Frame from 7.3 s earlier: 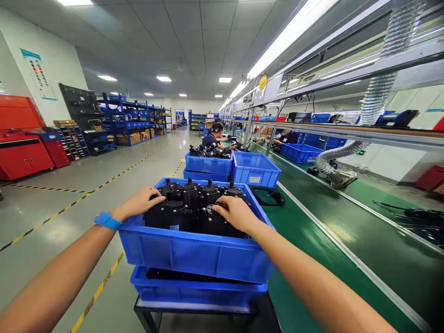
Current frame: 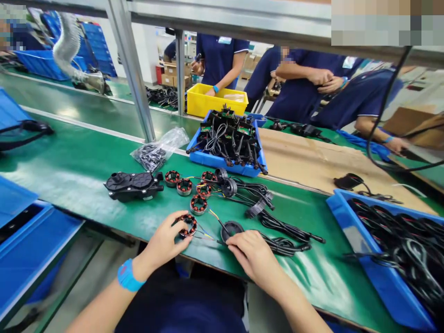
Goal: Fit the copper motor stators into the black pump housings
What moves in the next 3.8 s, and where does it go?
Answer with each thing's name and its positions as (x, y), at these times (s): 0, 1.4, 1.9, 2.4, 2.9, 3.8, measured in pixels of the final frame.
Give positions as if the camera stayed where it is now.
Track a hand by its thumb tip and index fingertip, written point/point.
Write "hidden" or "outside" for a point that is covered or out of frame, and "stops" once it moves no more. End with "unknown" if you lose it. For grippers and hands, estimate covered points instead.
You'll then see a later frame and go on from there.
black pump housing: (133, 186) (133, 186) (133, 186) (133, 186) (133, 188) (177, 218)
copper motor stator: (187, 226) (186, 223) (186, 223) (186, 223) (185, 227) (196, 218)
black pump cover with cable: (234, 235) (238, 241) (244, 246) (230, 239) (227, 248) (227, 248)
left hand: (188, 236)/(186, 234) (187, 209)/(198, 213) (195, 222)/(210, 206) (172, 209)/(162, 177) (139, 197)/(133, 176) (166, 207)/(182, 209)
right hand: (232, 248)/(226, 248) (226, 209)/(222, 209) (232, 261)/(227, 231) (217, 230)/(216, 218) (190, 239)/(189, 231) (198, 233)/(196, 225)

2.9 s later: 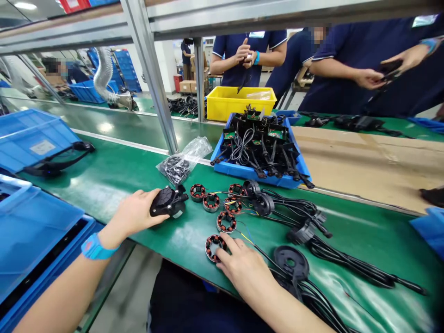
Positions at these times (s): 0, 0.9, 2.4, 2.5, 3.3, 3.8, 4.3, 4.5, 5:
black pump housing: (161, 203) (208, 239) (202, 255) (204, 256) (206, 254) (203, 255) (200, 254) (201, 246) (199, 247)
copper motor stator: (216, 248) (234, 251) (230, 258) (232, 261) (242, 270) (235, 280) (229, 278) (222, 266) (214, 269)
black pump cover with cable: (290, 273) (290, 273) (290, 273) (290, 273) (280, 329) outside outside outside (253, 320)
left hand: (167, 213)/(160, 190) (196, 228)/(212, 228) (186, 266)/(196, 240) (188, 269)/(196, 239) (189, 263)/(198, 238) (185, 256)/(199, 235) (181, 249)/(199, 234) (184, 244)/(201, 235) (180, 260)/(184, 236)
right hand: (222, 261)/(221, 253) (238, 272)/(233, 258) (256, 325)/(255, 244) (267, 329)/(253, 242) (239, 314)/(234, 246) (234, 327)/(229, 260) (232, 327)/(218, 250) (231, 296)/(218, 247) (216, 293)/(210, 256)

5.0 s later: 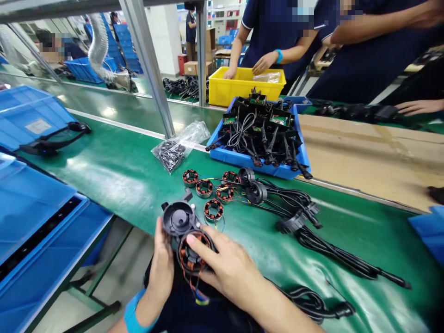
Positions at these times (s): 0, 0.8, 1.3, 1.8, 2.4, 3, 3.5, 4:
black pump housing: (185, 231) (187, 219) (191, 216) (214, 215) (240, 223) (241, 225) (242, 225) (245, 225)
copper motor stator: (194, 252) (184, 229) (184, 230) (200, 226) (225, 228) stops
copper motor stator: (214, 210) (214, 210) (261, 217) (261, 223) (262, 232) stops
black pump cover with cable: (234, 298) (222, 283) (219, 280) (248, 274) (238, 262) (246, 260) (247, 262) (254, 262)
left hand: (163, 241)/(172, 220) (198, 245)/(180, 225) (209, 262)/(182, 232) (205, 257)/(196, 230) (217, 253)/(229, 211) (217, 251)/(232, 210) (218, 248)/(230, 208) (214, 247)/(228, 206)
right hand: (196, 273)/(191, 239) (229, 220)/(218, 204) (250, 229)/(264, 227) unknown

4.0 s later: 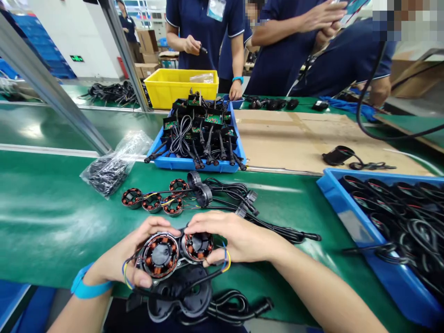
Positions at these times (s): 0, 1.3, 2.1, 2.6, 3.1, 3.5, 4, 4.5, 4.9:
black pump housing: (179, 246) (174, 241) (178, 248) (179, 248) (177, 250) (179, 250) (179, 251) (178, 257) (178, 256)
copper motor stator: (160, 255) (156, 258) (159, 262) (159, 264) (158, 263) (160, 261) (160, 260) (157, 269) (159, 268)
copper motor stator: (198, 244) (191, 246) (196, 258) (200, 252) (198, 255) (198, 257) (196, 256) (195, 269) (197, 266)
black pump cover with cable: (179, 294) (169, 285) (173, 300) (179, 299) (173, 301) (176, 302) (176, 304) (175, 316) (173, 317)
left hand: (143, 288)/(167, 226) (142, 304)/(168, 224) (135, 307)/(174, 229) (134, 314)/(173, 233) (138, 307)/(173, 229) (138, 306)/(174, 231) (139, 303)/(175, 229) (136, 317)/(173, 236) (142, 314)/(173, 234)
right hand: (204, 273)/(183, 236) (201, 273)/(193, 233) (203, 286)/(185, 238) (204, 288)/(189, 234) (204, 285)/(188, 238) (206, 286)/(184, 245) (210, 280)/(187, 243) (205, 296)/(185, 252) (194, 295)/(201, 243)

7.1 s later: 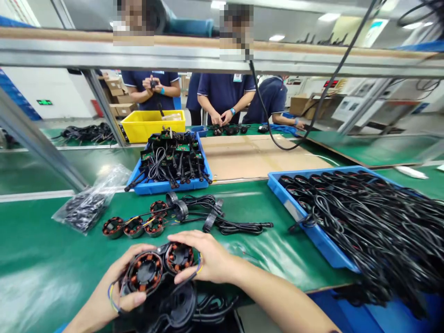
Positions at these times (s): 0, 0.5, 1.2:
copper motor stator: (145, 272) (145, 258) (146, 265)
copper motor stator: (180, 257) (177, 247) (180, 249)
black pump cover with cable: (166, 307) (160, 299) (171, 282)
left hand: (145, 285)/(151, 245) (140, 283)/(154, 240) (147, 265)/(153, 243)
right hand: (174, 287)/(168, 238) (171, 276)/(170, 237) (171, 274)/(169, 232)

